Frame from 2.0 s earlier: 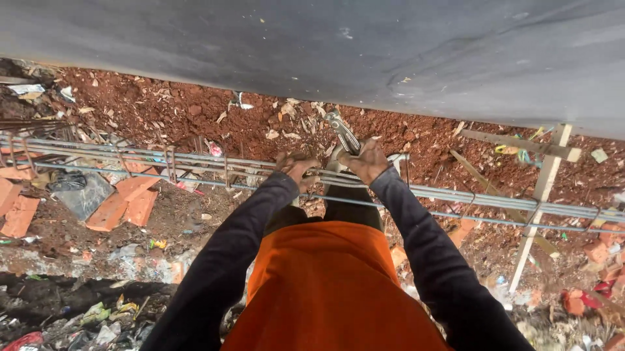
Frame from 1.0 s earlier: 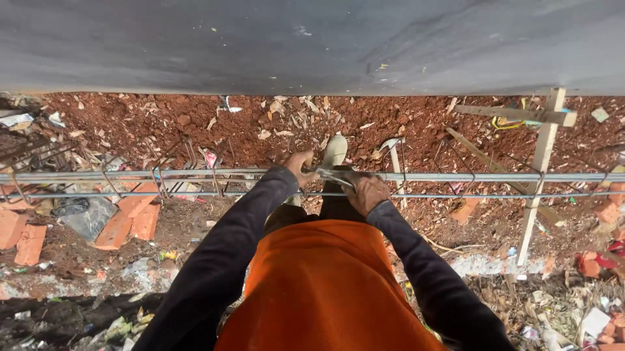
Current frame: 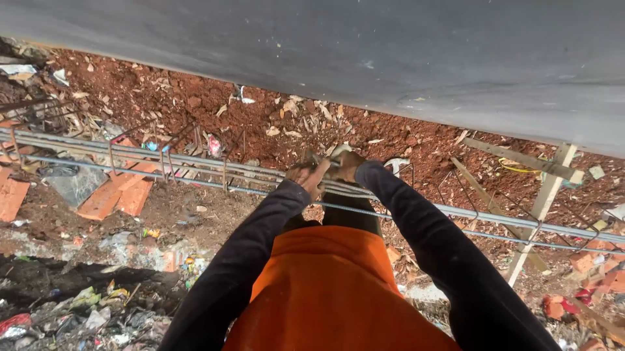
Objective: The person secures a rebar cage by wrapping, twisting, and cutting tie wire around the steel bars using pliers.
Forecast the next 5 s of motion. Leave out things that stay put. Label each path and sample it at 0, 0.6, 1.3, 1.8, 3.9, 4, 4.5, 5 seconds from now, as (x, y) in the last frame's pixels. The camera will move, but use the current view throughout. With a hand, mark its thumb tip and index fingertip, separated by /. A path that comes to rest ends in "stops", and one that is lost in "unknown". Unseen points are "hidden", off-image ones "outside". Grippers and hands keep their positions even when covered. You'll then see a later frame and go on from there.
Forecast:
orange-handled pliers: (337, 162) (355, 156) (355, 158) (364, 170) (362, 185) (362, 186) (379, 184) (371, 166)
left hand: (322, 184)/(323, 161) (323, 177)/(328, 165) (318, 177)/(324, 171) (320, 172)/(320, 168) (336, 181)/(335, 174) (344, 172)/(339, 164) (344, 168)/(344, 167) (332, 189)/(340, 163)
right hand: (331, 176)/(338, 163) (351, 175)/(350, 165) (353, 158)/(343, 148) (329, 176)/(325, 170) (361, 203)/(355, 174) (366, 203)/(357, 173) (370, 184)/(380, 181) (375, 173)/(376, 158)

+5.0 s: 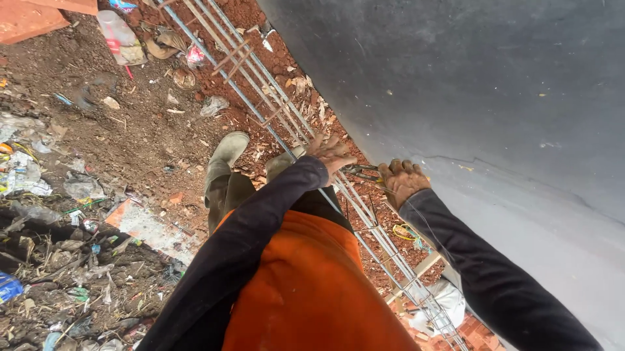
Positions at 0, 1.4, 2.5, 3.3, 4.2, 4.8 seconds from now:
orange-handled pliers: (379, 175) (374, 169) (380, 193) (374, 187) (368, 189) (404, 211)
left hand: (331, 175)/(352, 158) (255, 150)/(260, 142) (237, 160)/(242, 152) (264, 159)/(269, 153) (349, 187)/(350, 178) (389, 223)/(370, 235)
right hand: (380, 183)/(386, 172) (379, 181)/(386, 168) (387, 196)/(386, 191) (382, 179)/(381, 196) (367, 202)/(362, 201) (397, 226)/(399, 235)

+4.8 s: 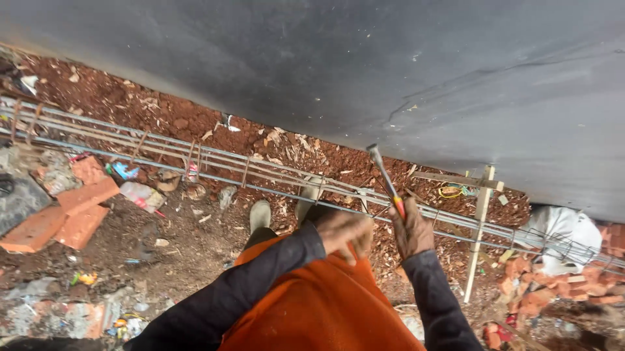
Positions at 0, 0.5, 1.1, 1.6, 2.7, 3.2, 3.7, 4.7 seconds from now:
orange-handled pliers: (392, 189) (385, 228) (508, 277) (532, 261) (457, 252) (460, 262) (413, 220) (393, 222)
thin tie wire: hidden (373, 297) (448, 190) (534, 252) hidden hidden hidden hidden
left hand: (364, 216)/(363, 234) (373, 194)/(367, 200) (451, 186)/(445, 186) (540, 259)/(535, 255) (382, 201)/(379, 194) (391, 197)/(384, 201) (370, 210)/(366, 211) (376, 215)/(375, 217)
right hand: (394, 206)/(403, 213) (392, 256)/(384, 244) (497, 293)/(488, 285) (526, 260)/(513, 255) (445, 251)/(438, 257) (447, 259)/(441, 266) (411, 220)/(413, 222) (391, 222)/(393, 222)

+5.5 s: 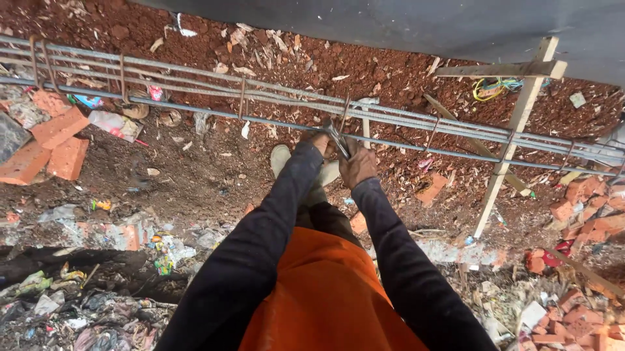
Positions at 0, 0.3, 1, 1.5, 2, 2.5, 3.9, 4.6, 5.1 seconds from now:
orange-handled pliers: (342, 146) (350, 147) (335, 177) (342, 150) (389, 176) (357, 119) (443, 168) (318, 111) (371, 99)
thin tie wire: hidden hidden (327, 138) (341, 125) hidden hidden hidden hidden hidden
left hand: (336, 135)/(336, 137) (321, 133)/(326, 129) (332, 142)/(336, 134) (329, 135)/(340, 117) (340, 133)/(347, 114) (334, 130)/(335, 115) (324, 133)/(343, 115) (337, 131)/(337, 124) (334, 131)/(347, 121)
right hand: (342, 149)/(346, 144) (344, 147)/(348, 144) (334, 153)/(334, 157) (361, 124)/(348, 127) (382, 157)/(376, 159) (358, 125)/(365, 131) (429, 165)/(439, 142) (295, 120)/(297, 97) (364, 108)/(372, 101)

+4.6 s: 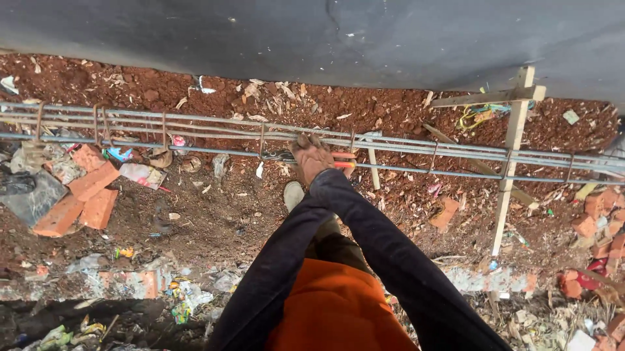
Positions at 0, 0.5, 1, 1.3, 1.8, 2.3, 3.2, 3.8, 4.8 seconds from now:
orange-handled pliers: (312, 158) (359, 145) (363, 175) (362, 166) (355, 163) (360, 184) (350, 202) (362, 223) (357, 204)
left hand: (334, 172)/(334, 166) (330, 174)/(342, 163) (333, 176)/(341, 164) (332, 179)/(340, 166) (333, 177)/(340, 166) (336, 182)/(343, 165) (338, 178)/(341, 177) (354, 172)/(344, 171) (350, 167)/(347, 164)
right hand: (292, 167)/(293, 147) (353, 153)/(361, 146) (353, 179)/(357, 173) (357, 170)/(364, 167) (354, 169)/(362, 163) (352, 184)/(354, 181) (355, 181)/(352, 185) (356, 220)/(355, 205) (353, 218)/(365, 210)

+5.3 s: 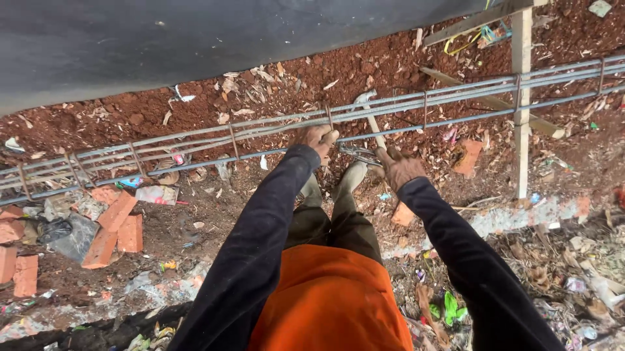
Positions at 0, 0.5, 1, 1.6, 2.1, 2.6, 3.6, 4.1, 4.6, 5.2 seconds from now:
orange-handled pliers: (371, 158) (344, 185) (348, 179) (357, 177) (346, 178) (361, 180) (360, 182) (367, 184) (367, 178) (351, 158)
thin tie wire: hidden hidden hidden hidden (382, 186) (404, 197) (359, 232) (383, 212) (384, 220) hidden
left hand: (337, 132)/(330, 127) (337, 132)/(333, 128) (323, 140)/(321, 137) (339, 180)/(336, 177) (346, 146)/(357, 148) (357, 146)/(360, 151) (365, 144)/(371, 146) (362, 140)/(364, 147) stops
right hand: (373, 169)/(382, 150) (353, 183)/(359, 179) (357, 187)/(356, 195) (355, 197)/(366, 193) (367, 187)/(346, 206) (414, 206)/(411, 199) (372, 179)/(368, 181) (397, 204)/(392, 209) (398, 235)/(396, 243) (364, 189)/(368, 180)

